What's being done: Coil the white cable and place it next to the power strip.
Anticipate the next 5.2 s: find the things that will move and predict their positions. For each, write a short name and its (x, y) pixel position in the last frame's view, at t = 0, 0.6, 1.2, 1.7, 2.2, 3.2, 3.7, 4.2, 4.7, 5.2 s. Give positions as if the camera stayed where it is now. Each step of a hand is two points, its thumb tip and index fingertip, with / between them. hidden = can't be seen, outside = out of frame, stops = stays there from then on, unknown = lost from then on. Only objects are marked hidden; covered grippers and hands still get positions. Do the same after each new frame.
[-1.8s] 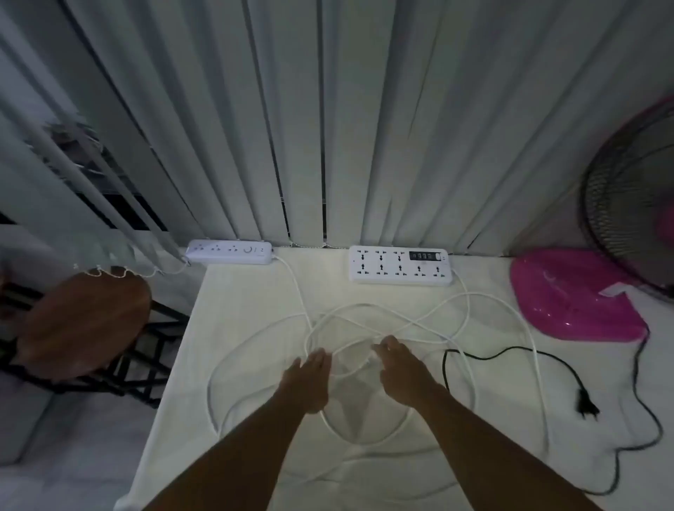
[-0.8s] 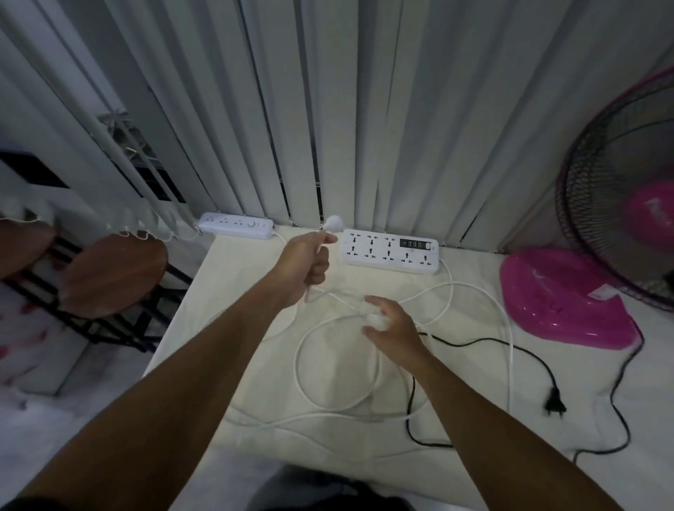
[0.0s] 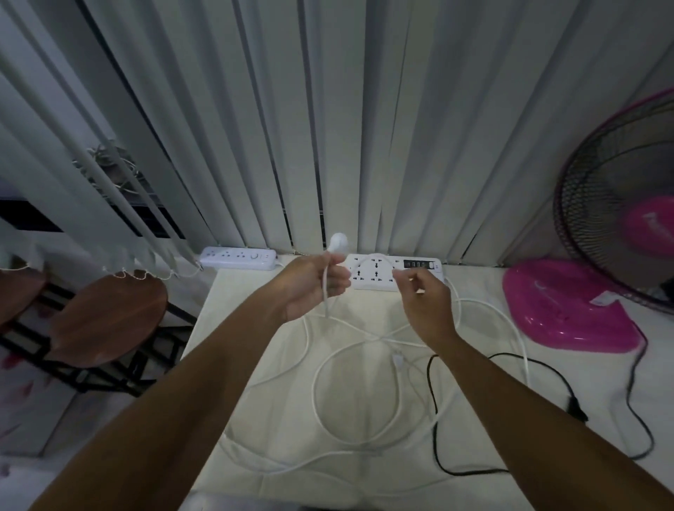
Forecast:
white cable with round plug: (324, 311) (350, 301) (363, 298) (345, 308) (336, 316) (338, 295) (329, 303) (334, 292) (325, 271) (287, 241)
left hand: (331, 254)/(345, 262) (321, 243)/(338, 250) (327, 223)/(333, 249) (323, 222)/(314, 245) (341, 253)/(357, 273) (308, 209)/(316, 222) (335, 233)/(344, 256) (329, 251)/(348, 263) (297, 225)/(306, 236) (259, 199)/(260, 211)
right hand: (397, 272)/(398, 282) (381, 313)/(380, 324) (386, 324)/(381, 338) (403, 353)/(401, 365) (388, 262)/(374, 258) (368, 345)/(366, 359) (403, 303)/(406, 319) (339, 287)/(337, 283) (366, 333)/(364, 344) (348, 307)/(339, 312)

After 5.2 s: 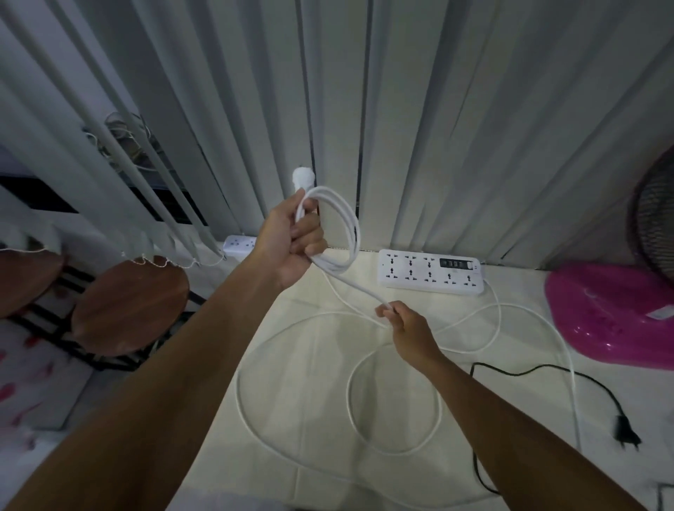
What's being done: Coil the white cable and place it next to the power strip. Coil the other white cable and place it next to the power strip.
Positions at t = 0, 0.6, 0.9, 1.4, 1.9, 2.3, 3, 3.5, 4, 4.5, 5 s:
white cable with round plug: (332, 242) (310, 230) (307, 233) (319, 232) (328, 232) (333, 240) (332, 241) (361, 274) stops
white cable with flat plug: (405, 390) (405, 390) (405, 390) (405, 390) (405, 390) (405, 390) (405, 390) (405, 390) (406, 399) (379, 345) (358, 360)
left hand: (306, 195)/(310, 210) (322, 237)/(323, 260) (324, 243)/(339, 253) (322, 247)/(342, 252) (325, 255)/(324, 241) (328, 259)/(327, 247) (331, 269)/(331, 247) (370, 350)/(372, 328) (421, 401)/(413, 381) (373, 252)/(386, 256) (390, 214)/(392, 225)
right hand: (387, 311)/(377, 316) (347, 242)/(348, 242) (334, 248)/(334, 239) (339, 276)/(343, 260) (355, 253)/(357, 258) (351, 256)/(359, 256) (350, 286)/(352, 270) (427, 383)/(415, 363) (454, 391)/(450, 386) (423, 377)/(419, 333) (412, 372)/(393, 372)

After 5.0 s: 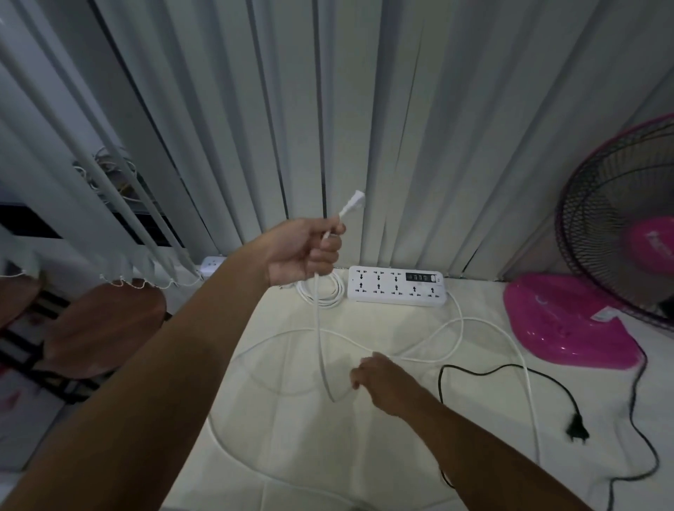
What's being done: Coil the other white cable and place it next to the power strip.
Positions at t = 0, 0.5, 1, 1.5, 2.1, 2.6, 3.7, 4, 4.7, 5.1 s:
white cable with flat plug: (332, 374) (359, 329) (363, 324) (381, 322) (371, 319) (370, 305) (363, 308) (370, 319) (362, 288) (368, 290)
left hand: (338, 224)/(339, 233) (343, 286)/(355, 287) (350, 277)/(363, 281) (358, 252)/(357, 269) (369, 272)/(391, 284) (359, 257)/(381, 267) (345, 234)/(349, 256) (368, 266)/(372, 288) (350, 246)/(371, 252) (360, 244)/(380, 254)
right hand: (376, 377)/(359, 379) (364, 285)/(368, 286) (370, 340)/(370, 351) (451, 366)/(433, 354) (391, 278)/(380, 271) (382, 313)/(380, 341) (409, 362)/(416, 371) (423, 287)/(433, 301) (363, 299)/(368, 314) (368, 325)/(358, 340)

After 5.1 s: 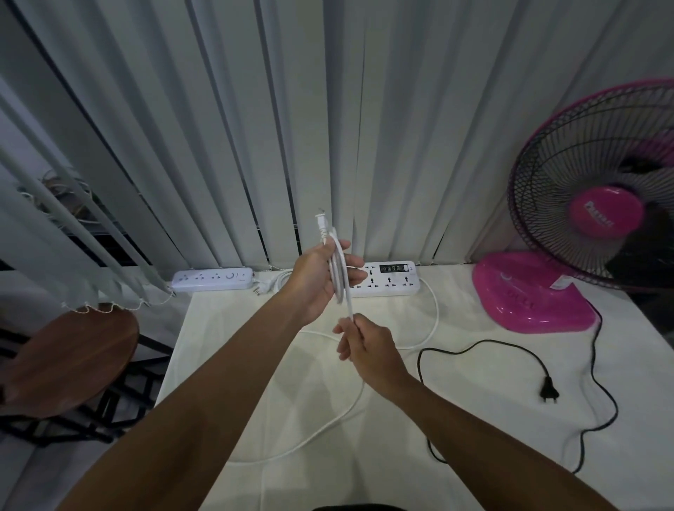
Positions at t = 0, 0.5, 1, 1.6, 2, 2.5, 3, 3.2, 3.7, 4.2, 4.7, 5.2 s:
white cable with flat plug: (341, 284) (344, 286) (339, 284) (339, 320) (327, 293) (332, 274) (337, 309) (339, 316) (352, 302) (381, 299) (382, 277) (351, 259)
left hand: (329, 240)/(350, 249) (334, 239)/(345, 249) (316, 219)/(315, 241) (333, 266)/(345, 289) (307, 244)/(330, 250) (296, 221)/(303, 234) (338, 267)/(345, 290) (342, 280)/(357, 296) (339, 264)/(360, 272) (360, 258)/(371, 274) (353, 241)/(368, 253) (325, 219)/(330, 231)
right hand: (346, 318)/(338, 334) (350, 341)/(344, 356) (360, 362)/(359, 371) (366, 275)/(356, 268) (334, 319)/(338, 337) (382, 373)/(379, 386) (402, 281)/(392, 285) (365, 280)/(352, 274) (368, 316)/(370, 338) (394, 339)/(398, 362) (399, 371)/(396, 387) (389, 353)/(381, 362)

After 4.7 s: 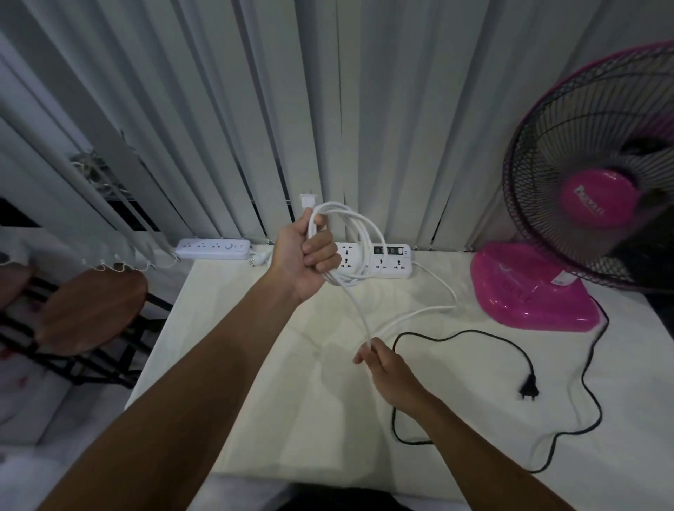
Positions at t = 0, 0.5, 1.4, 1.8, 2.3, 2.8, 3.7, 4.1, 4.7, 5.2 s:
white cable with flat plug: (348, 253) (318, 232) (385, 267) (430, 272) (452, 263) (456, 257) (441, 256) (448, 255) (447, 258) (456, 265)
left hand: (315, 213)/(323, 225) (286, 189)/(285, 200) (372, 248)/(397, 259) (399, 251)/(411, 251) (416, 244)/(408, 270) (440, 237)/(438, 244) (428, 265)/(420, 265) (412, 281)/(433, 264) (411, 286)/(432, 262) (457, 330)/(469, 315)
right hand: (364, 348)/(359, 363) (359, 331)/(352, 338) (384, 264)/(384, 253) (425, 311)/(435, 276) (462, 267)/(464, 266) (462, 256)/(459, 248) (457, 268)/(465, 240) (440, 300)/(439, 281) (459, 298)/(455, 278) (518, 370)/(531, 352)

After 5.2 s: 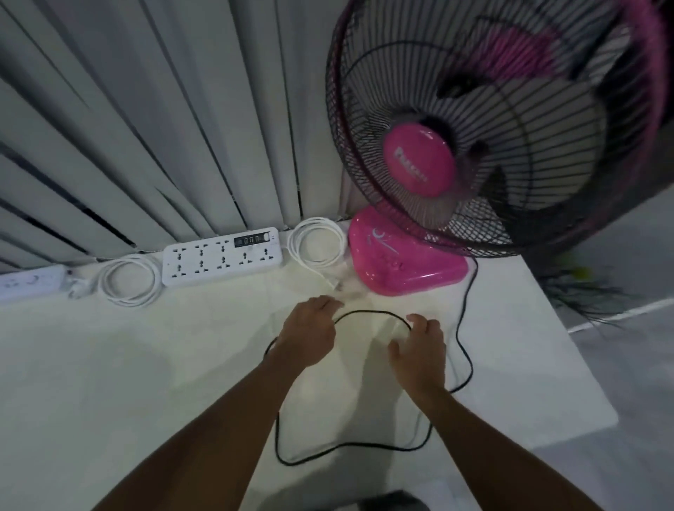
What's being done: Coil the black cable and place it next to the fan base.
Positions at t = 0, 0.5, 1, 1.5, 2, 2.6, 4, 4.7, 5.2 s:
black fan cable: (369, 385) (363, 356) (354, 344) (361, 345) (405, 328) (390, 318) (352, 287) (368, 318) (371, 296)
left hand: (329, 324)/(342, 301) (381, 308)/(395, 318) (367, 299)/(382, 323) (308, 272)/(326, 263) (334, 288)/(347, 316) (317, 280)/(334, 287) (360, 281)/(383, 289) (394, 316)/(412, 337) (404, 275)/(423, 286)
right hand: (397, 346)/(408, 323) (398, 376)/(406, 360) (357, 330)/(361, 286) (329, 338)/(329, 327) (352, 286)/(357, 289) (342, 318)/(360, 332) (384, 299)/(367, 297) (411, 315)/(421, 316) (431, 322)/(421, 320)

